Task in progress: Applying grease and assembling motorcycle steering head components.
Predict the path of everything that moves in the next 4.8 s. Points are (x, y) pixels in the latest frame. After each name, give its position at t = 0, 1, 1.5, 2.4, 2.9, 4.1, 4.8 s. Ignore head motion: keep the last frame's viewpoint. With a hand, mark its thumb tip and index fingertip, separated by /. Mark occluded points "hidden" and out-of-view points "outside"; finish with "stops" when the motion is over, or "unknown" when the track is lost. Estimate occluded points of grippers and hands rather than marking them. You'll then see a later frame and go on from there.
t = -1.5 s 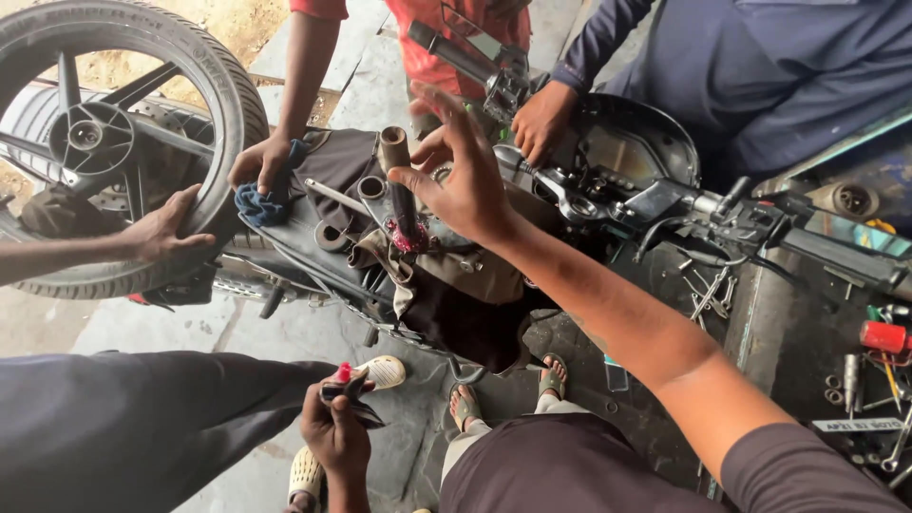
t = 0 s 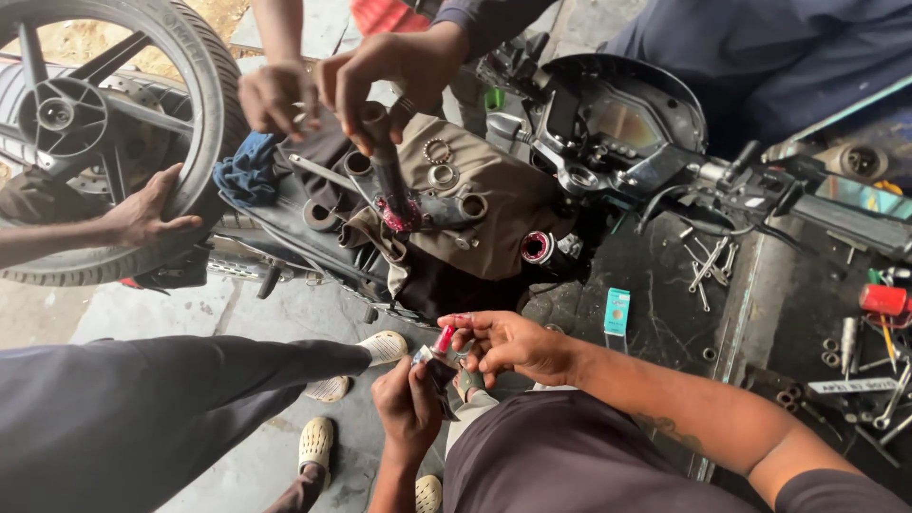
grease pouch with red nozzle: (436, 366) (398, 356) (398, 358) (398, 354) (391, 357) (532, 347) (562, 297)
caged ball bearing ring: (437, 150) (437, 150) (437, 150) (437, 150) (437, 150) (509, 224) (506, 264)
left hand: (418, 359)/(416, 385) (378, 355)/(399, 354) (381, 354)/(398, 362) (383, 346)/(392, 357) (414, 343)/(399, 344) (541, 344)/(529, 324) (557, 320)/(547, 298)
right hand: (486, 366)/(443, 321) (390, 257)/(420, 182) (392, 269)/(412, 192) (455, 272)/(457, 259) (573, 247)/(574, 192) (548, 197)/(552, 162) (556, 226)/(540, 195)

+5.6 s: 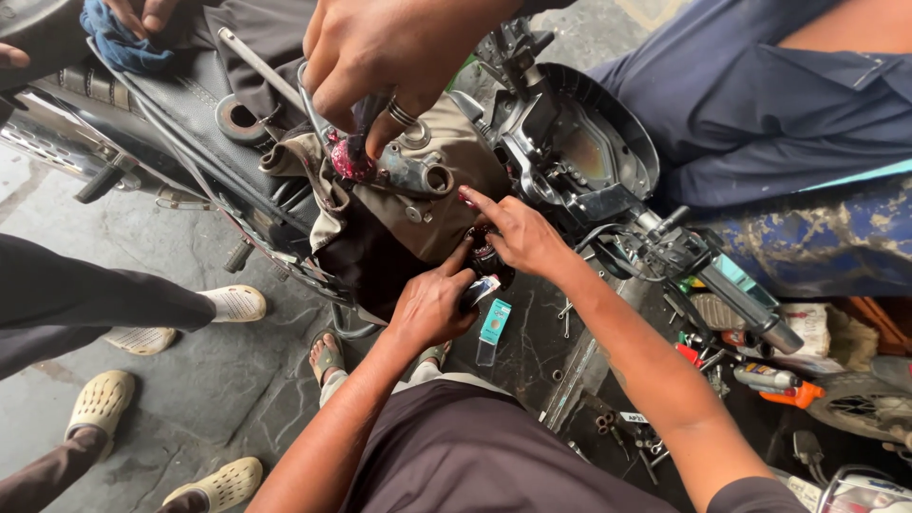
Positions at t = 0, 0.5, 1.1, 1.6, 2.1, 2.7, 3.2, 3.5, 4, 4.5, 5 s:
grease pouch with red nozzle: (479, 291) (478, 282) (478, 289) (473, 303) (472, 309) (454, 314) (435, 316) (433, 317) (437, 318) stops
caged ball bearing ring: (480, 242) (481, 242) (479, 240) (483, 243) (483, 247) (496, 242) (498, 240) (498, 240) (500, 239) (489, 239) (483, 243)
left hand: (468, 312)/(465, 288) (469, 305)/(462, 283) (470, 304)/(458, 289) (468, 318)/(457, 301) (470, 322)/(457, 306) (466, 322)/(457, 305) (441, 327)/(436, 309) (439, 325)/(435, 308) (439, 329)/(435, 311) (443, 332)/(436, 313) (446, 335)/(442, 313)
right hand: (490, 240)/(465, 188) (499, 241)/(471, 197) (509, 241)/(483, 204) (520, 238)/(493, 215) (512, 270)/(494, 245) (513, 278)/(501, 240) (515, 271)/(497, 238) (518, 262)/(511, 236) (509, 278)/(508, 252) (482, 286)/(494, 247) (521, 256)/(489, 233)

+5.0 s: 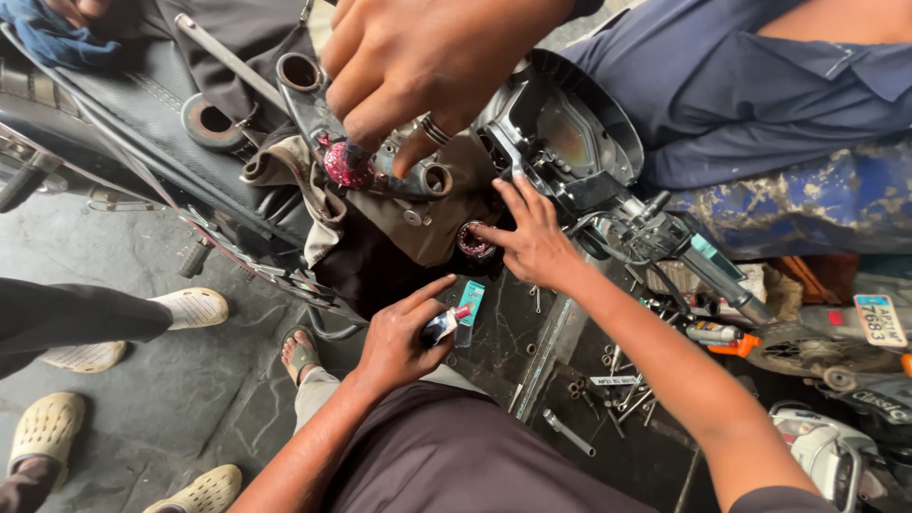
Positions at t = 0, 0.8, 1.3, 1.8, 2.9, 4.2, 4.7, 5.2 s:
grease pouch with red nozzle: (442, 325) (442, 324) (446, 325) (444, 326) (421, 338) (397, 341) stops
caged ball bearing ring: (475, 238) (492, 236) (493, 234) (502, 229) (526, 225) stops
left hand: (447, 337)/(443, 317) (449, 331)/(443, 313) (453, 335)/(448, 316) (449, 338)/(446, 317) (431, 342)/(431, 325) (409, 348)/(408, 333) (405, 349)/(407, 331) (401, 350)/(405, 331)
right hand: (511, 248)/(479, 226) (529, 246)/(500, 239) (478, 267)/(497, 215) (473, 266)/(502, 210) (485, 291)/(497, 232) (469, 273)/(505, 246) (488, 276)/(513, 247) (509, 289)/(534, 244)

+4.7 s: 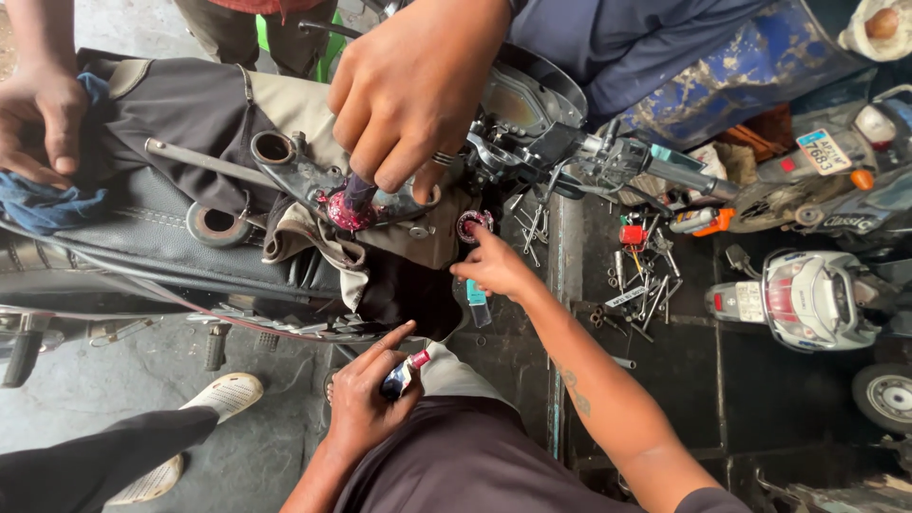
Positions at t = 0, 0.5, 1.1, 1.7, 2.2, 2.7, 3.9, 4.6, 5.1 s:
grease pouch with red nozzle: (400, 375) (398, 376) (403, 378) (402, 375) (403, 364) (420, 342) (418, 336) stops
left hand: (413, 377)/(407, 361) (410, 380)/(405, 362) (415, 378)/(409, 360) (415, 375)/(408, 357) (413, 365)/(406, 345) (428, 340)/(418, 327) (426, 330)/(415, 318) (422, 335)/(413, 320) (422, 340)/(415, 324)
right hand: (455, 266)/(466, 226) (480, 269)/(484, 217) (505, 255)/(489, 188) (497, 262)/(483, 201) (498, 227)/(484, 205) (497, 207)/(469, 214) (483, 261)/(469, 219) (464, 275)/(473, 221) (476, 262)/(466, 218)

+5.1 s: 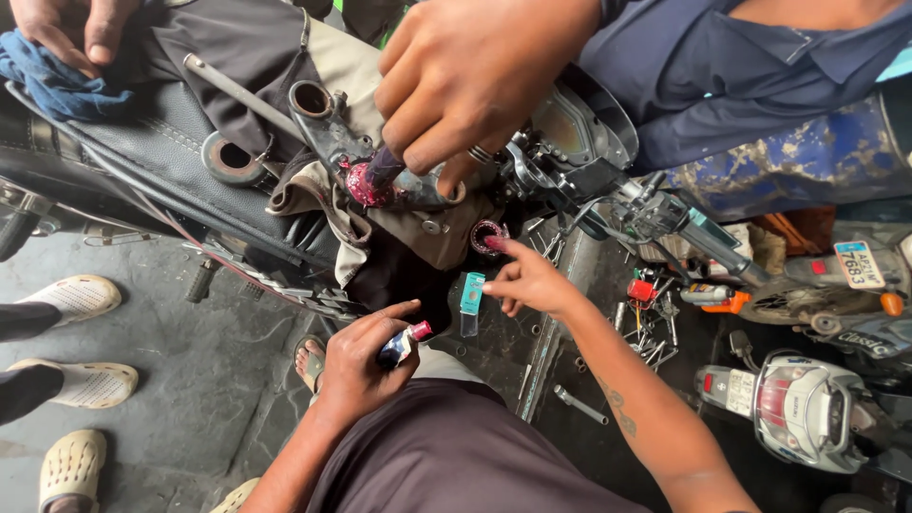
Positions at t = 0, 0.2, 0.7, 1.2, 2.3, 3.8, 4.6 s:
grease pouch with red nozzle: (398, 346) (397, 348) (394, 349) (393, 345) (243, 94) (373, 199) hidden
silver bearing race ring: hidden hidden hidden hidden hidden (547, 418) (610, 421)
left hand: (409, 347)/(406, 330) (408, 348)/(406, 330) (404, 347)/(400, 330) (406, 340)/(400, 327) (196, 82)/(102, 5) (522, 394)/(527, 414) (602, 420)/(606, 426)
right hand: (486, 284)/(489, 237) (474, 285)/(488, 236) (487, 267)/(490, 223) (490, 241)/(513, 196) (362, 134)/(380, 57) (560, 411)/(579, 336) (649, 501)/(672, 426)

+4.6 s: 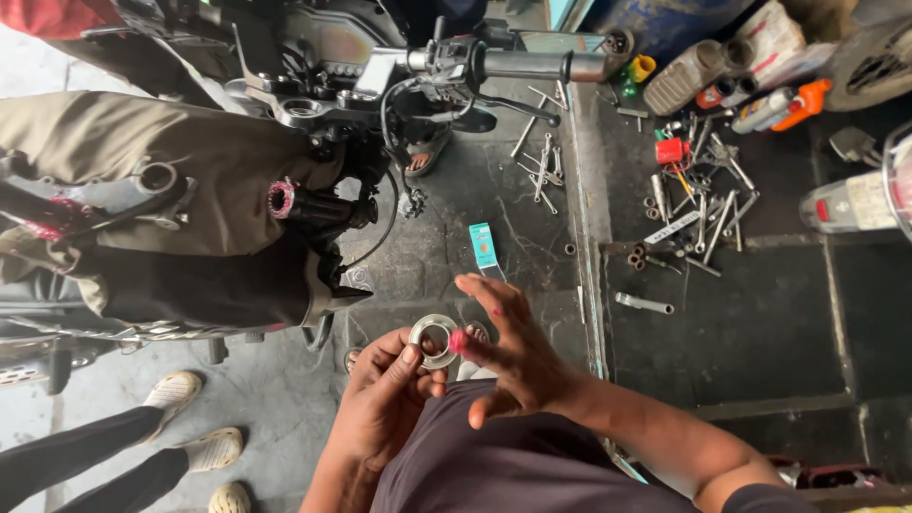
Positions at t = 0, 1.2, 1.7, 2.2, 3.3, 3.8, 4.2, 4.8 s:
left hand: (414, 345)/(434, 348) (438, 356)/(432, 334) (447, 356)/(438, 332) (453, 357)/(437, 345) (434, 347)/(448, 338) (416, 351)/(435, 350) (428, 346)/(443, 341) (426, 346)/(447, 345)
right hand: (482, 423)/(461, 327) (467, 400)/(452, 314) (501, 400)/(452, 323) (467, 318)/(455, 257) (548, 332)/(455, 289) (484, 429)/(466, 334) (597, 385)/(473, 302) (595, 377)/(474, 330)

